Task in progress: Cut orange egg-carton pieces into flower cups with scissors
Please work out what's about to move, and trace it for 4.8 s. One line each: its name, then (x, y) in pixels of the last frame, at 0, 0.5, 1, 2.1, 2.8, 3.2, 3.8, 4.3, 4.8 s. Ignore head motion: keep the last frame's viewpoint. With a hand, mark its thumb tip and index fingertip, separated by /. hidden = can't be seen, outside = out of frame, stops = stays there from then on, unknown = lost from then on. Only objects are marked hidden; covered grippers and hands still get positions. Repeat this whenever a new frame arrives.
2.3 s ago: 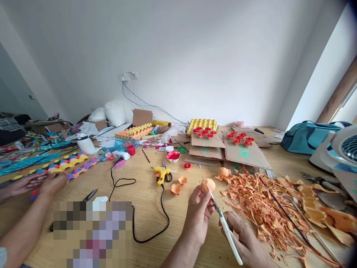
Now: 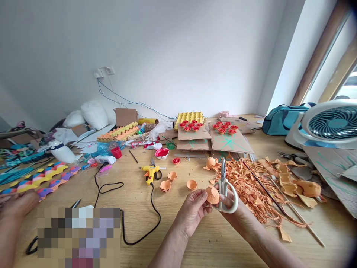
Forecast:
white-handled scissors: (224, 186) (230, 183) (214, 200) (212, 210) (212, 209) (211, 208) (209, 208) (210, 214) (208, 209)
orange egg-carton cup: (212, 196) (212, 193) (188, 177) (193, 180) (193, 181) (193, 181) (191, 181) (189, 181) (179, 174)
left hand: (208, 192)/(209, 197) (210, 195)/(210, 194) (186, 181)/(185, 181) (189, 184)/(191, 183) (190, 184)/(191, 183) (190, 184)/(192, 183) (188, 182)/(191, 181) (199, 185)/(198, 189) (185, 180)/(183, 183)
right hand: (220, 195)/(215, 190) (219, 193)/(217, 187) (210, 208)/(215, 213) (209, 218)/(213, 222) (209, 218)/(212, 221) (209, 218)/(214, 224) (206, 216)/(214, 227) (203, 218)/(215, 227) (203, 216)/(215, 224)

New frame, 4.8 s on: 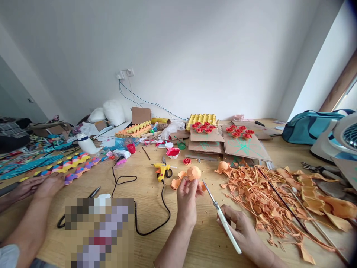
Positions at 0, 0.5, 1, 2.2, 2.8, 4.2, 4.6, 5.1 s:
white-handled scissors: (220, 213) (230, 203) (229, 203) (236, 191) (244, 188) (223, 209) (221, 213) (224, 209)
orange egg-carton cup: (194, 173) (190, 181) hidden (189, 188) stops
orange egg-carton cup: hidden (202, 187) (202, 187) (222, 196) (232, 213) (197, 176) (200, 177) (201, 177)
orange egg-carton cup: hidden (202, 189) (202, 189) (223, 195) (229, 191) (208, 187) stops
left hand: (198, 180)/(196, 183) (193, 185)/(193, 181) (196, 193)/(195, 182) (228, 204)/(224, 190) (234, 222)/(239, 208) (196, 180)/(192, 178) (197, 181)/(196, 173) (198, 182)/(195, 171)
right hand: (214, 219)/(226, 230) (224, 209)/(231, 219) (223, 208)/(227, 215) (226, 201)/(229, 199) (235, 194)/(234, 196) (220, 220)/(226, 226) (217, 221)/(225, 228) (220, 216)/(223, 221)

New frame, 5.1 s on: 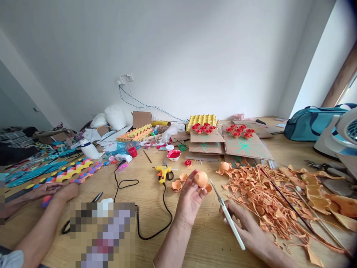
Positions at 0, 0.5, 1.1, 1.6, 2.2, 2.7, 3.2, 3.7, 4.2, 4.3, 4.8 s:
white-handled scissors: (225, 211) (226, 207) (227, 206) (226, 205) (227, 206) (231, 200) (228, 209) stops
orange egg-carton cup: (201, 179) (209, 185) (210, 188) (209, 187) (208, 187) (212, 187) (212, 191) stops
left hand: (198, 184)/(195, 172) (209, 191)/(202, 182) (212, 195)/(207, 184) (211, 194)/(205, 184) (209, 192)/(204, 183) (209, 193)/(205, 184) (207, 192)/(204, 184) (205, 188)/(204, 185) (208, 191)/(205, 187) stops
right hand: (222, 218)/(225, 222) (225, 215)/(230, 218) (228, 213)/(234, 216) (228, 213)/(233, 216) (228, 212)/(235, 219) (228, 206)/(234, 216) (227, 216)/(229, 228) (227, 217)/(231, 227) (224, 218)/(227, 224) (225, 218)/(228, 224) (225, 217)/(232, 227)

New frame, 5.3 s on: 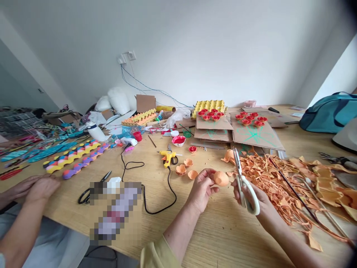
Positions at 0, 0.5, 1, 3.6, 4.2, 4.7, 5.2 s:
white-handled scissors: (242, 181) (248, 178) (263, 175) (260, 176) (256, 177) (244, 181) (249, 178)
orange egg-carton cup: (221, 179) (234, 191) (243, 187) (241, 193) (239, 192) (230, 197) (225, 178)
left hand: (216, 181)/(215, 174) (227, 193)/(229, 184) (234, 190)/(234, 194) unknown
right hand: (240, 187)/(232, 187) (238, 186)/(237, 182) (248, 182)/(248, 176) (245, 188)/(245, 181) (242, 187)/(241, 181) (235, 193)/(232, 185) (238, 187)/(236, 184)

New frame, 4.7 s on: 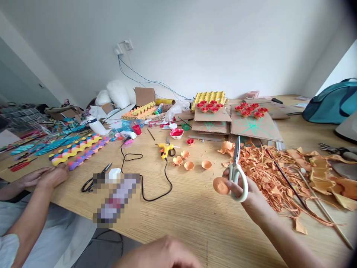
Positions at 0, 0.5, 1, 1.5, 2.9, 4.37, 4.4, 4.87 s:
white-handled scissors: (236, 170) (241, 168) (220, 185) (218, 185) (216, 191) (215, 190) (215, 191) (219, 192)
orange egg-carton cup: (221, 185) (217, 167) (201, 154) (205, 157) (202, 159) (199, 158) stops
left hand: (198, 257)/(204, 248) (214, 171)/(212, 170) (198, 156)/(198, 159) (201, 159)/(201, 161) (210, 163)/(207, 166) stops
right hand: (225, 181)/(224, 174) (229, 176)/(228, 173) (216, 190)/(220, 200) (215, 191)/(218, 199) (211, 190)/(217, 199) (211, 192)/(215, 203) (211, 192)/(215, 203) (214, 196)/(219, 205)

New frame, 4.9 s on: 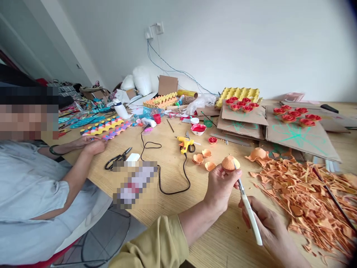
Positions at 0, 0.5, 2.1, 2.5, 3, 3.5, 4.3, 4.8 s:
white-handled scissors: (247, 205) (248, 200) (271, 188) (267, 187) (253, 193) (257, 197) (249, 199) (248, 200)
orange egg-carton cup: (230, 164) (232, 162) (236, 166) (233, 160) (228, 157) (225, 156) (232, 160) (231, 160)
left hand: (244, 170)/(238, 173) (238, 165)/(232, 168) (232, 167)/(229, 168) (232, 164)/(229, 163) (224, 158)/(222, 160) (221, 157)/(220, 160) (228, 160)/(227, 166) (236, 165)/(231, 167)
right hand: (243, 208)/(245, 219) (246, 208)/(246, 218) (276, 194)/(260, 194) (269, 196)/(253, 195) (259, 201)/(246, 197) (257, 206)/(249, 212) (247, 207)/(244, 215) (247, 207)/(242, 213)

